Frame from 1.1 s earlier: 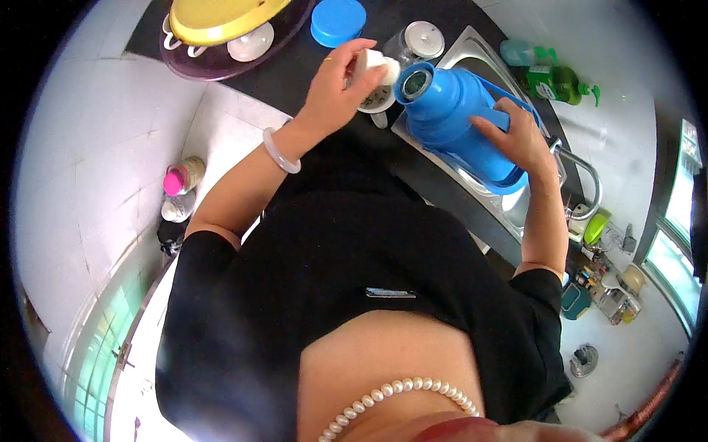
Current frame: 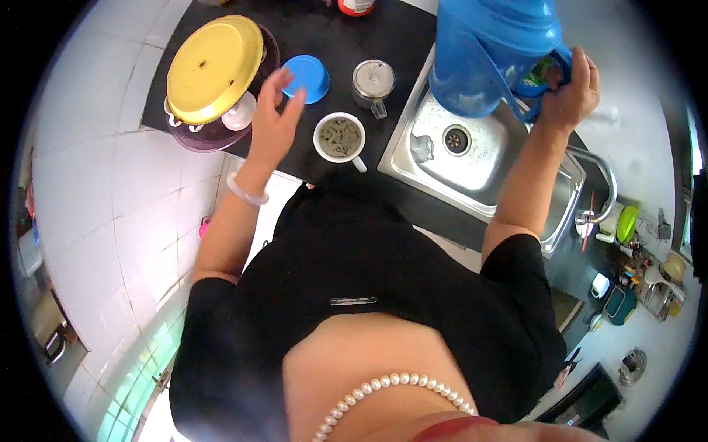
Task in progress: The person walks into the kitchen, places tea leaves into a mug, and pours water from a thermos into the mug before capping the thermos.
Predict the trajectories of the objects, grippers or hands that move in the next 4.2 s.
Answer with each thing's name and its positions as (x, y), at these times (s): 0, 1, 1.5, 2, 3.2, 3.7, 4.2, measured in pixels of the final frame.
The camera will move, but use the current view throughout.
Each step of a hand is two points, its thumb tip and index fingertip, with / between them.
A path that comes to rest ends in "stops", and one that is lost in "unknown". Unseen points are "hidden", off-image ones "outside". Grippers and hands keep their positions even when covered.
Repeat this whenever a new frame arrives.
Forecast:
blue thermos: (492, 46) outside outside stops
blue thermos cap: (305, 78) (310, 73) hidden hidden (147, 292) stops
left hand: (301, 94)/(285, 71) (317, 87)/(296, 50) unknown
right hand: (577, 53)/(573, 54) outside (473, 85)/(474, 81) unknown

